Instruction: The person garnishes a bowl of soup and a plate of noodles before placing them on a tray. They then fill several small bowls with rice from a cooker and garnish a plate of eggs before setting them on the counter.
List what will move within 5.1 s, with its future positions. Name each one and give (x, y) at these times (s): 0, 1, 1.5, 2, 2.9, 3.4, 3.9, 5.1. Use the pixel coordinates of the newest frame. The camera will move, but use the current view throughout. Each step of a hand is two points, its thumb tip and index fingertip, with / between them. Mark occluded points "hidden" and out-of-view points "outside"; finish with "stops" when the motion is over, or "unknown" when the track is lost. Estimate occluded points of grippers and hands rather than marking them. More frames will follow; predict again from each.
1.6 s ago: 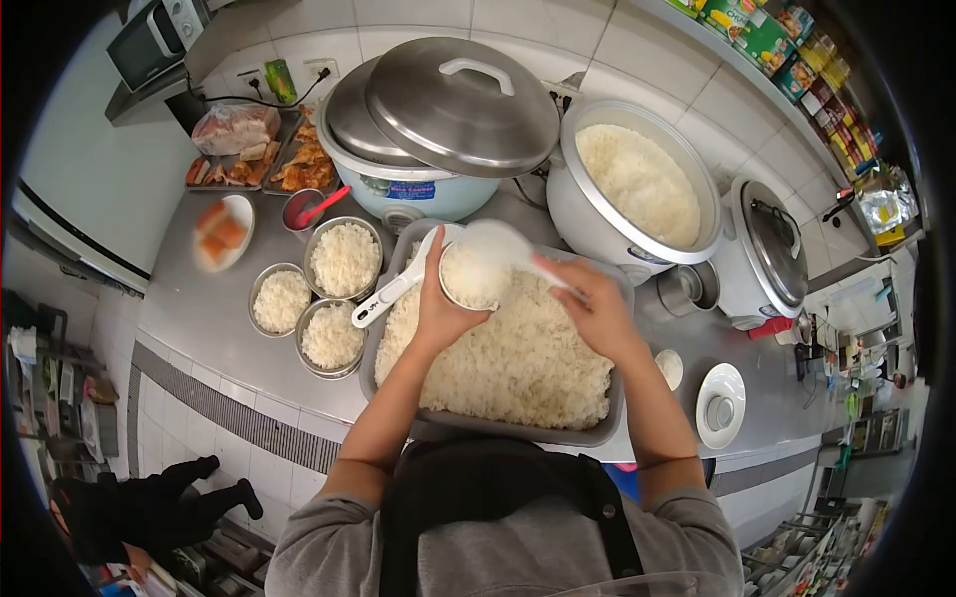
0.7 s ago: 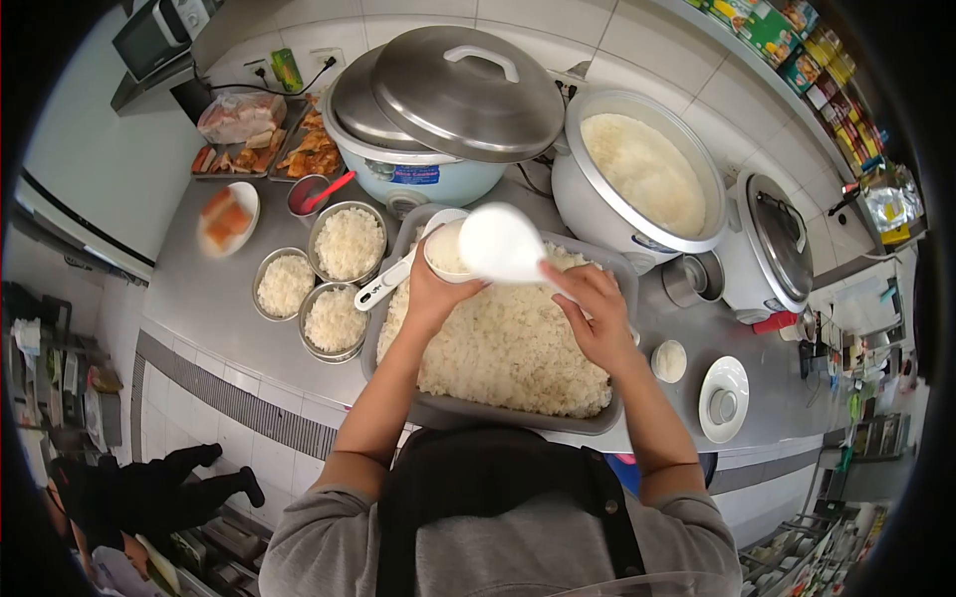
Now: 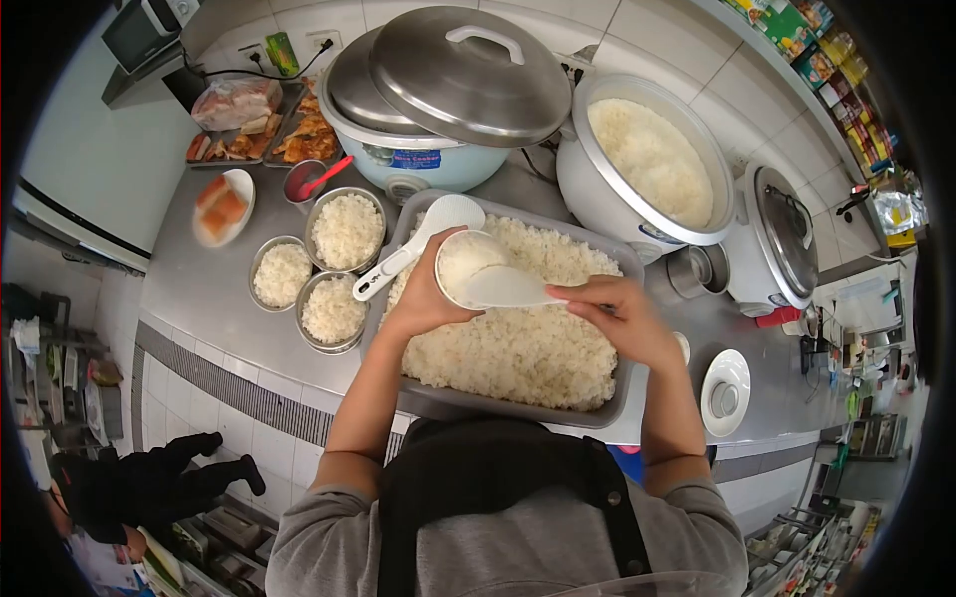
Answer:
small bowl of rice: (469, 266) (398, 350) (390, 347) (392, 342) (397, 340) (391, 346) (395, 344) (707, 513)
small bowl of rice: (683, 348) (683, 348) (683, 348) (683, 348) (683, 348) (683, 348) (683, 348) (664, 568)
white rice paddle: (518, 290) (572, 315) (572, 315) (572, 315) (572, 315) (572, 315) (572, 315) hidden
steel rice cooker lid: (471, 75) (463, 72) (520, 55) (663, 151) (664, 148) stops
left hand: (483, 313)/(468, 231) (432, 371)/(359, 329) (425, 365)/(351, 330) (427, 363)/(354, 326) (427, 364)/(363, 318) (424, 364)/(356, 325) (424, 359)/(364, 321) (703, 541)/(731, 506)
right hand: (570, 311)/(552, 288) (469, 45)/(479, 31) (537, 7)/outside (680, 112)/(674, 104) (653, 175)/(663, 133) (636, 142)/(652, 118) (707, 306)/(720, 299) (650, 574)/(683, 563)

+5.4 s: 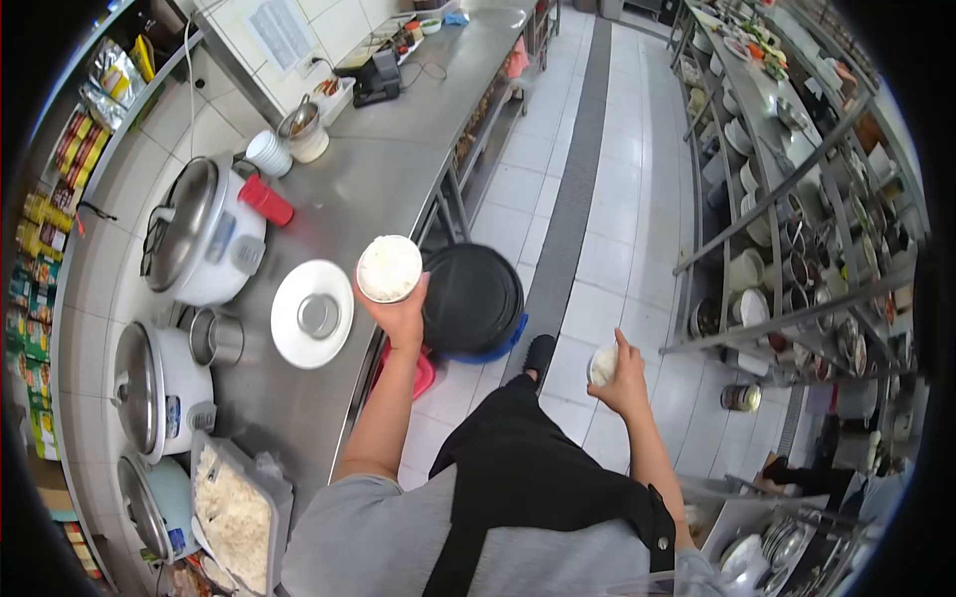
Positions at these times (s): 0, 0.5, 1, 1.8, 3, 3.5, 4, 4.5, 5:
small bowl of rice: (388, 269) (413, 171) (451, 94) (481, 31) outside stops
small bowl of rice: (603, 366) hidden hidden (515, 26) outside stops
left hand: (424, 276)/(360, 263) (440, 156)/(399, 162) (476, 76)/(446, 82) (497, 24)/(466, 23) outside outside outside (566, 3)/(567, 5) outside
right hand: (593, 388)/(621, 330) (687, 351)/(708, 323) (687, 231)/(704, 224) (523, 19)/(510, 2) (579, 14)/(579, 16) outside outside outside outside

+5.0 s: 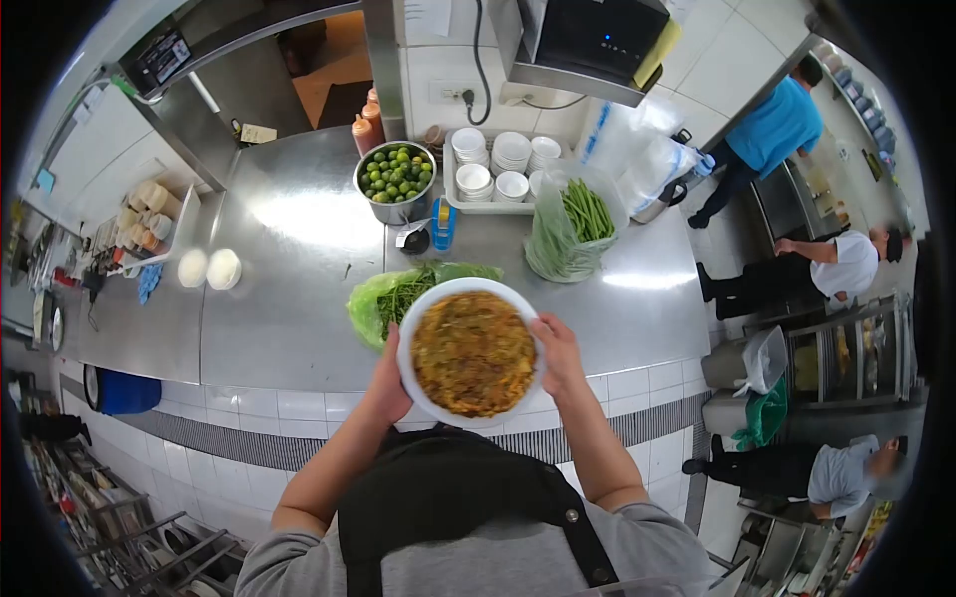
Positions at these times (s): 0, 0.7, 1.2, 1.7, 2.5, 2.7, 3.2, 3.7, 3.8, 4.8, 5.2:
white plate with omelette: (472, 352) (271, 434) (202, 468) (152, 445) (98, 342) (94, 328) (93, 315) (97, 309) stops
small white sauce cup: hidden (470, 175) (343, 263) (181, 308) (180, 301) stops
green herb sprigs: hidden hidden hidden hidden hidden hidden hidden hidden (114, 256) (100, 307) (100, 305)
left hand: (390, 326)/(434, 332) (240, 473)/(251, 448) (189, 499)/(194, 480) (142, 474)/(148, 458) (83, 353)/(95, 346) (81, 333)/(92, 329) (82, 314)/(93, 314) (87, 307)/(97, 307) (87, 306)/(98, 306) (88, 305)/(99, 305) (86, 298)/(98, 297)
right hand: (533, 321)/(528, 318) (468, 186)/(475, 182) (330, 282)/(339, 275) (185, 325)/(184, 319) (127, 241)/(130, 238) (121, 231)/(124, 229) (130, 265)/(133, 262) (120, 264)/(122, 263) (113, 258)/(115, 258) (127, 289)/(131, 289) (141, 293)/(143, 292)

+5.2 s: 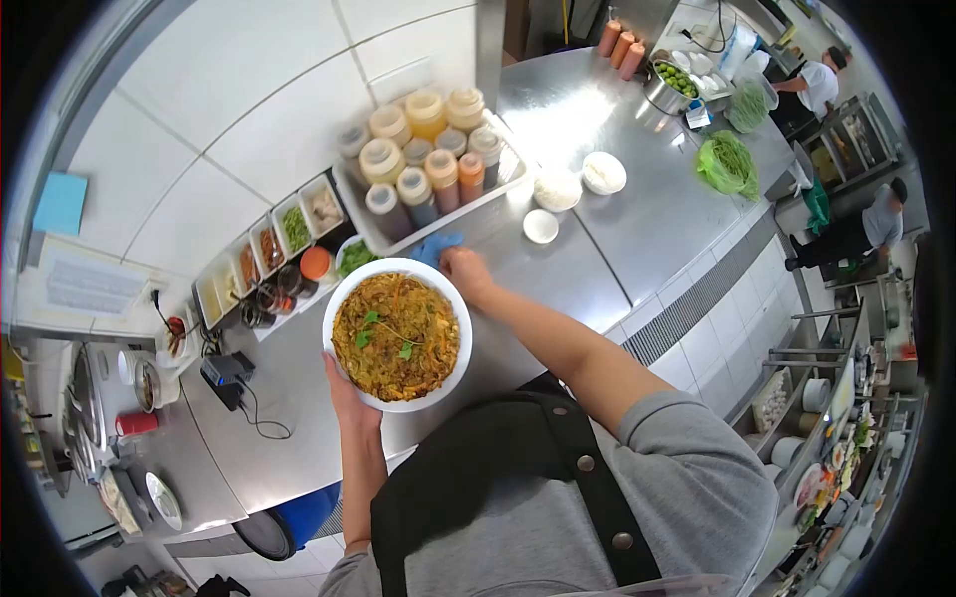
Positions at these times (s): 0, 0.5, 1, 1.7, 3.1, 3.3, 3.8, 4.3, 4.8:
white plate with omelette: (396, 334) (577, 158) (596, 100) (608, 122) (553, 124) stops
small white sauce cup: (541, 227) (541, 227) (541, 227) (534, 224) (370, 335) (370, 329) (377, 331) (336, 291) (300, 241)
green herb sprigs: (381, 334) (571, 145) (591, 94) (601, 115) hidden hidden hidden hidden hidden
small metal spoon: hidden hidden hidden hidden hidden hidden (318, 219) (318, 213) (289, 197)
left hand: (329, 350)/(356, 330) (522, 151)/(535, 147) (562, 101)/(563, 111) (549, 234)/(508, 206) (378, 342)/(321, 329) (379, 338)/(323, 324) (388, 340)/(328, 322) (347, 299)/(285, 287) (312, 247)/(243, 237)
right hand: (441, 269)/(443, 266) (643, 171)/(616, 164) (633, 113)/(626, 108) (640, 131)/(631, 129) (313, 197)/(317, 197) (321, 197)/(322, 198) (333, 221)/(325, 211) (331, 223)/(328, 204) (301, 211)/(303, 185)

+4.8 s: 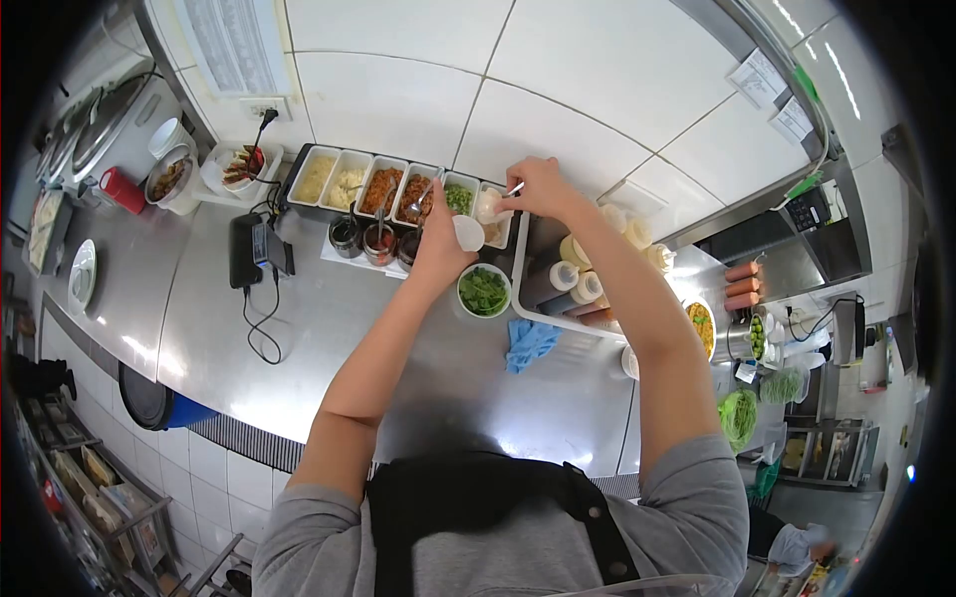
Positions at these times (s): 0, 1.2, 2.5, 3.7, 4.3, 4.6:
small white sauce cup: (468, 233) (486, 233) (474, 228) (416, 280) (423, 284) (419, 273)
small metal spoon: (505, 196) (502, 218) (526, 191) (521, 210) (483, 218) (485, 215)
left hand: (478, 252)/(434, 179) (494, 256)/(446, 177) (489, 243)/(436, 176) (431, 293)/(372, 242) (440, 299)/(381, 244) (437, 287)/(374, 234)
right hand: (498, 215)/(517, 196) (535, 222)/(520, 212) (540, 185)/(541, 186) (466, 220)/(472, 218) (483, 224)/(485, 226) (498, 219)/(496, 220)

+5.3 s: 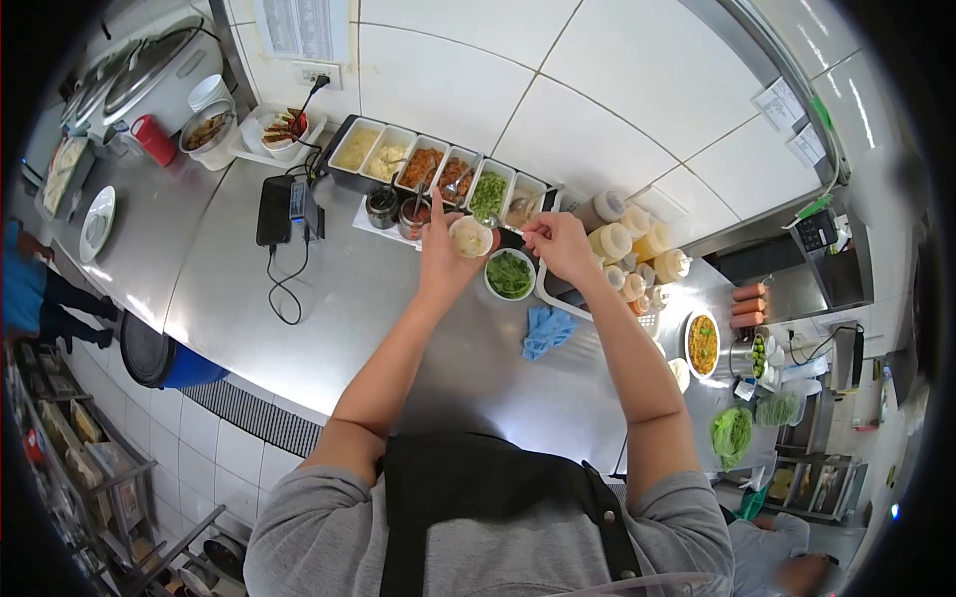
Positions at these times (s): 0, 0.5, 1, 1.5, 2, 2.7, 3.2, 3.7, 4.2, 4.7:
small bowl of rice: hidden (646, 362) (646, 362) (646, 362) (646, 362) (646, 362) (660, 360) (683, 348) (695, 342) (695, 345)
small bowl of rice: (680, 375) (680, 375) (680, 375) (680, 375) (680, 375) (680, 375) (680, 379) (699, 366) (710, 362) (710, 363)
white plate with omelette: (702, 343) (702, 343) (702, 343) (702, 343) (702, 343) (702, 343) (707, 345) (723, 325) stops
small white sauce cup: (471, 237) (491, 342) (563, 424) (679, 352) (671, 327) (682, 305) stops
green herb sprigs: hidden hidden (706, 338) (706, 338) (706, 338) (706, 338) (712, 337) (727, 320) stops
left hand: (488, 249)/(433, 190) (494, 360)/(477, 291) (546, 433)/(587, 394) (670, 364)/(694, 328) (665, 338)/(684, 298) (667, 385)/(658, 362) (670, 394)/(657, 362) (691, 380)/(682, 347) (696, 374)/(688, 337) (680, 375)/(678, 347)
right hand: (530, 235)/(527, 232) (498, 212)/(497, 209) (581, 454)/(589, 444) (627, 544)/(637, 537) (619, 571)/(629, 565) (687, 465)/(690, 461) (697, 371)/(688, 367) (716, 364)/(706, 357) (695, 414)/(699, 404) (690, 428)/(705, 412)

